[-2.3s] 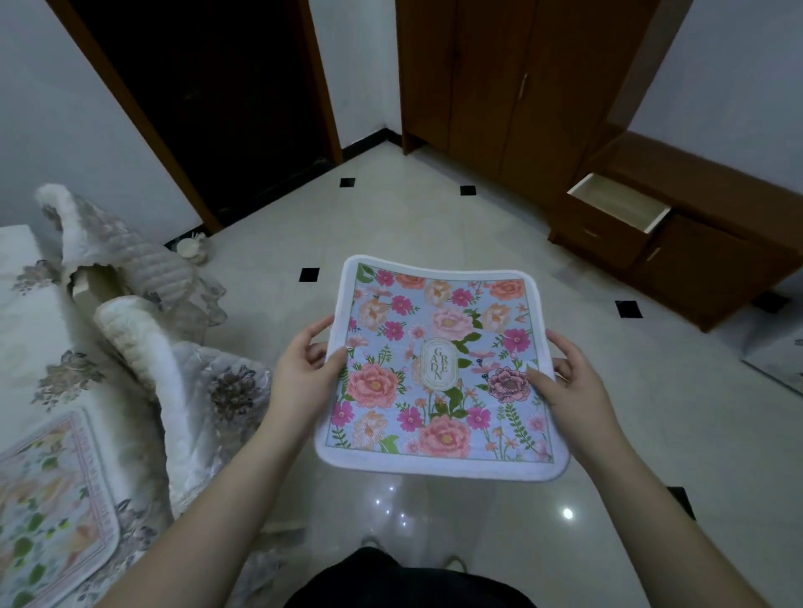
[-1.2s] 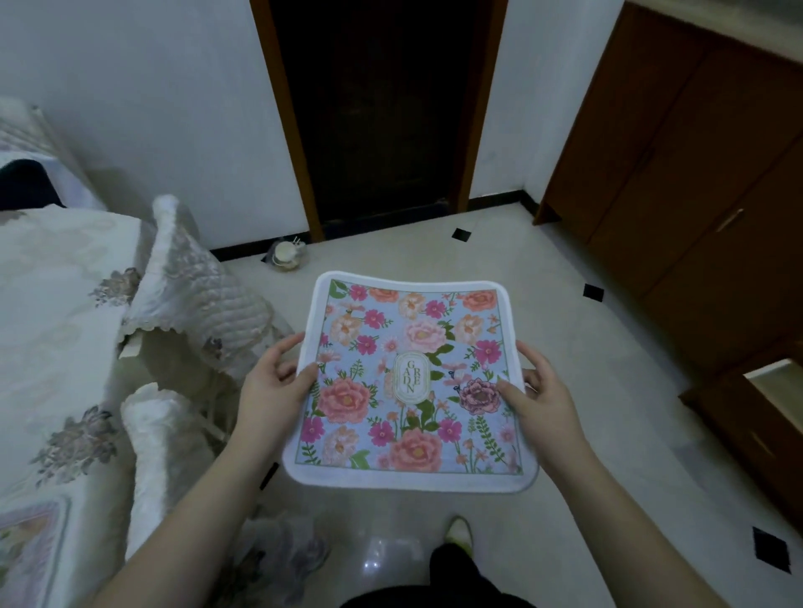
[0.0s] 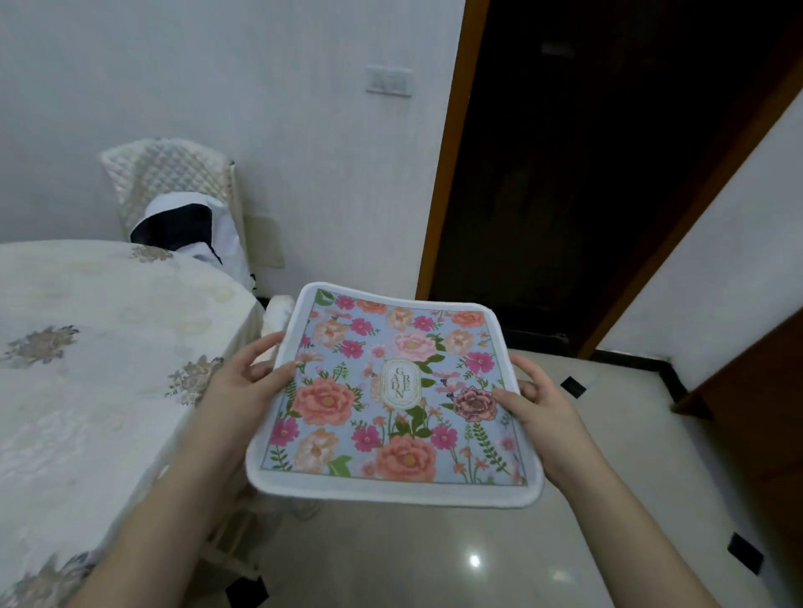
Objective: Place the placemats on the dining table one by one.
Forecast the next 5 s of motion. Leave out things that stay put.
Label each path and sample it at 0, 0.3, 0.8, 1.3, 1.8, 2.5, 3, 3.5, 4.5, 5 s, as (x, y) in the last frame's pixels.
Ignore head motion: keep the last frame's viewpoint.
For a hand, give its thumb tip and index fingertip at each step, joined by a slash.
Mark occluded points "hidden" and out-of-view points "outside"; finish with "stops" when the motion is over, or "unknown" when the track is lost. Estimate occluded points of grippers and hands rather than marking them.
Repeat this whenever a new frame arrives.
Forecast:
blue placemat with pink roses: (400, 386) (394, 319) (423, 253) (362, 233) (296, 222) (266, 210) (229, 225) (166, 256) (126, 315) (110, 375)
left hand: (295, 362)/(290, 335) (299, 301)/(296, 278) (352, 236)/(344, 220) (294, 224)/(287, 212) (235, 224)/(221, 215) (220, 209)/(199, 208) (184, 227)/(161, 229) (112, 271)/(81, 274) (74, 347)/(52, 357) (41, 434)/(27, 445)
right hand: (490, 388)/(502, 355) (475, 313)/(484, 287) (485, 244)/(489, 225) (414, 220)/(415, 204) (343, 204)/(342, 188) (299, 190)/(291, 180) (258, 204)/(247, 193) (197, 223)/(186, 223) (147, 273)/(142, 277) (144, 320)/(139, 324)

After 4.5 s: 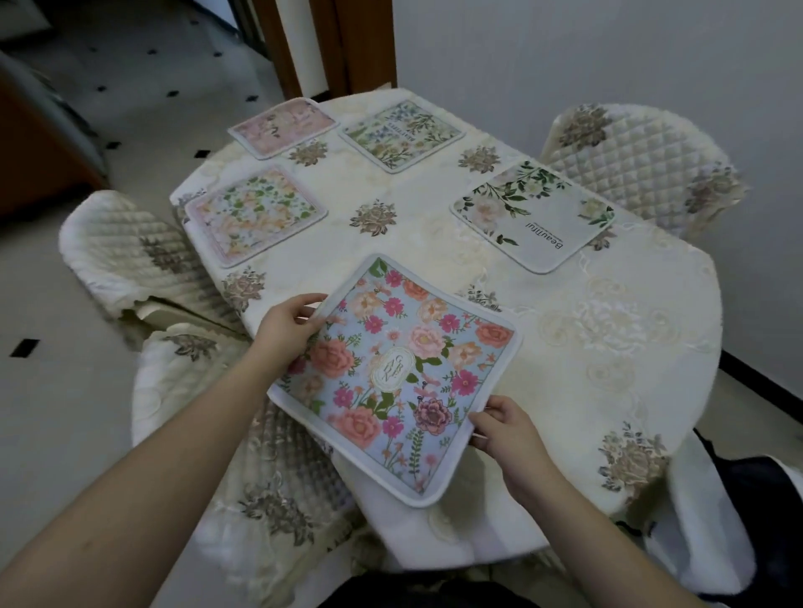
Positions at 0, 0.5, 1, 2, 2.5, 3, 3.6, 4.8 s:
blue placemat with pink roses: (391, 369) (356, 346) (352, 342) stops
left hand: (327, 311)/(327, 296) (307, 294)/(308, 287) (306, 291)/(308, 286) (306, 300)/(310, 287) (351, 376)/(346, 349) (409, 372)/(391, 348) (396, 432)/(375, 403) (315, 350)/(294, 327)
right hand: (469, 414)/(469, 406) (406, 390)/(411, 386) (400, 385)/(399, 380) (405, 378)/(408, 373) (373, 419)/(375, 391) (451, 367)/(444, 336) (452, 366)/(442, 335) (360, 362)/(354, 344)

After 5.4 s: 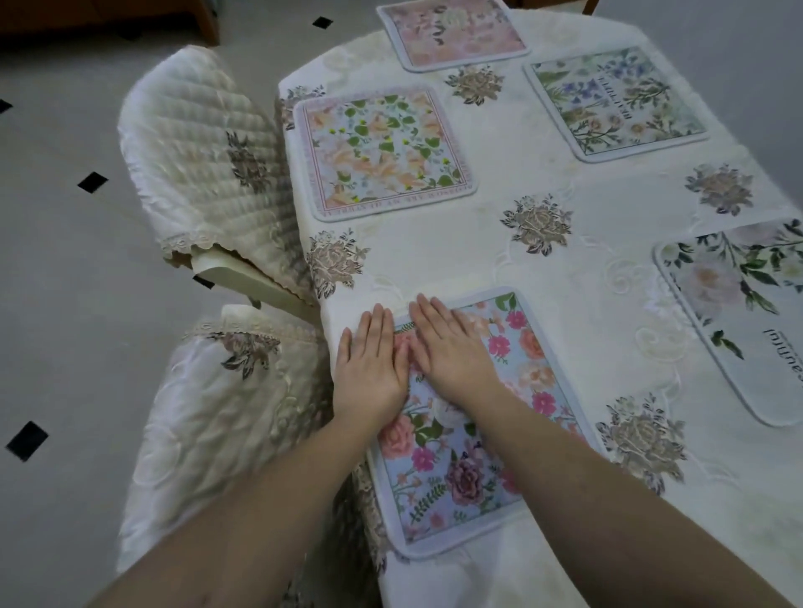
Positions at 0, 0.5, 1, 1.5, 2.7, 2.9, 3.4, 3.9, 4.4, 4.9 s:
left hand: (402, 343)/(384, 310) (407, 348)/(384, 309) (425, 367)/(423, 326) (465, 557)/(450, 471) outside outside outside outside outside outside
right hand: (414, 336)/(417, 305) (506, 365)/(524, 329) (424, 492)/(438, 442) (494, 567)/(511, 496) outside outside outside outside outside outside

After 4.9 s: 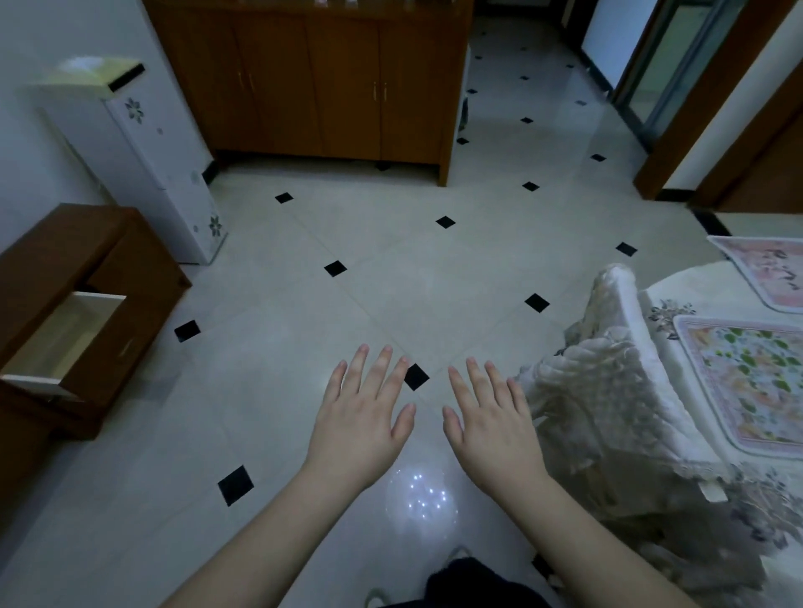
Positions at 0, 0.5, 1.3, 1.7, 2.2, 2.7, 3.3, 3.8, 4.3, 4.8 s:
left hand: (404, 403)/(391, 367) (452, 297)/(441, 281) (455, 193)/(452, 187) (491, 158)/(492, 156) (583, 142)/(584, 141) (631, 133)/(633, 133) (658, 102)/(665, 107) (720, 133)/(725, 138) outside outside
right hand: (452, 408)/(461, 380) (498, 305)/(503, 291) (490, 205)/(498, 203) (518, 183)/(529, 183) (599, 175)/(608, 177) (646, 155)/(655, 160) (675, 124)/(688, 130) (734, 147)/(748, 156) outside outside

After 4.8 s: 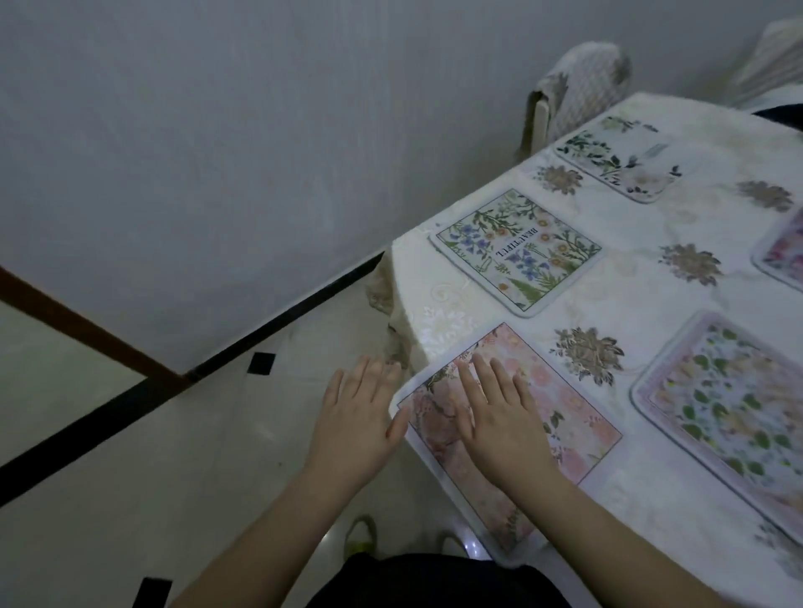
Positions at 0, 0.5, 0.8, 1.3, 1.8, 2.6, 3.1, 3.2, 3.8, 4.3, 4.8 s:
pink floral placemat: (502, 432) (502, 432) (502, 432) (502, 432) (502, 432) (502, 432) (504, 420) (503, 422) (507, 428) (581, 516) outside
left hand: (403, 405)/(391, 374) (431, 400)/(437, 369) (475, 405)/(492, 375) (494, 413)/(511, 386) (463, 398)/(484, 388) (455, 378)/(470, 363) (461, 365)/(468, 326) (459, 364)/(459, 320) (464, 366)/(477, 335) (548, 414)/(580, 384) outside
right hand: (463, 404)/(469, 372) (485, 432)/(511, 407) (527, 458)/(550, 435) (526, 457)/(541, 446) (531, 486)/(554, 476) (541, 490)/(580, 481) (578, 491)/(611, 496) (574, 486)/(605, 487) (562, 491)/(612, 489) outside outside

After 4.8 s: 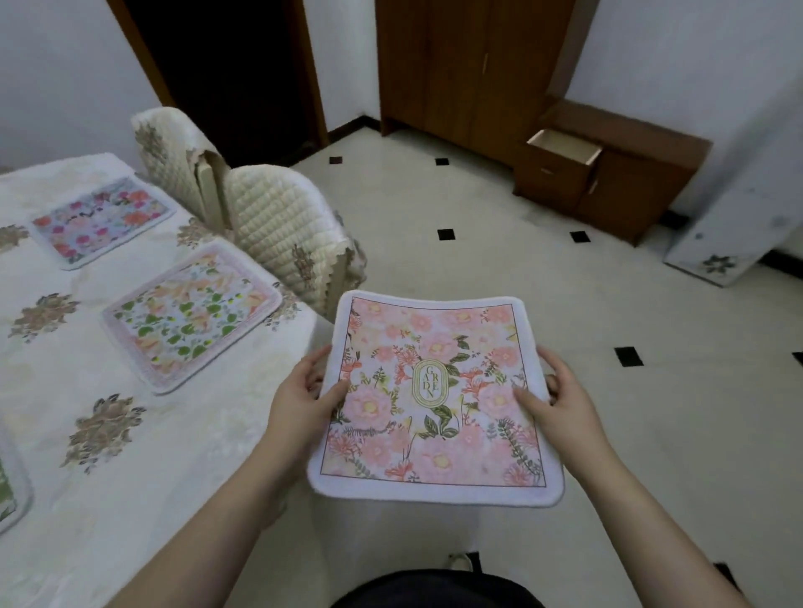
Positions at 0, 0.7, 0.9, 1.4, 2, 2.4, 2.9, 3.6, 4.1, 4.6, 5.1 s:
pink floral placemat: (430, 387) (460, 306) (439, 267) (424, 206) (445, 164) (425, 143) (360, 111) (333, 73) (280, 76) (217, 75) (186, 71)
left hand: (349, 378)/(334, 344) (389, 292)/(377, 267) (370, 257)/(358, 235) (361, 190)/(352, 174) (398, 150)/(388, 137) (381, 132)/(372, 119) (318, 106)/(307, 98) (299, 65)/(287, 56) (249, 71)/(235, 65) (182, 74)/(167, 70) (153, 69)/(138, 65)
right hand: (515, 389)/(534, 346) (538, 305)/(554, 272) (508, 259)/(522, 230) (484, 198)/(496, 173) (494, 152)/(499, 135) (468, 130)/(470, 113) (397, 91)/(397, 75) (364, 56)/(361, 44) (305, 55)/(299, 43) (239, 50)/(232, 40) (205, 47)/(197, 38)

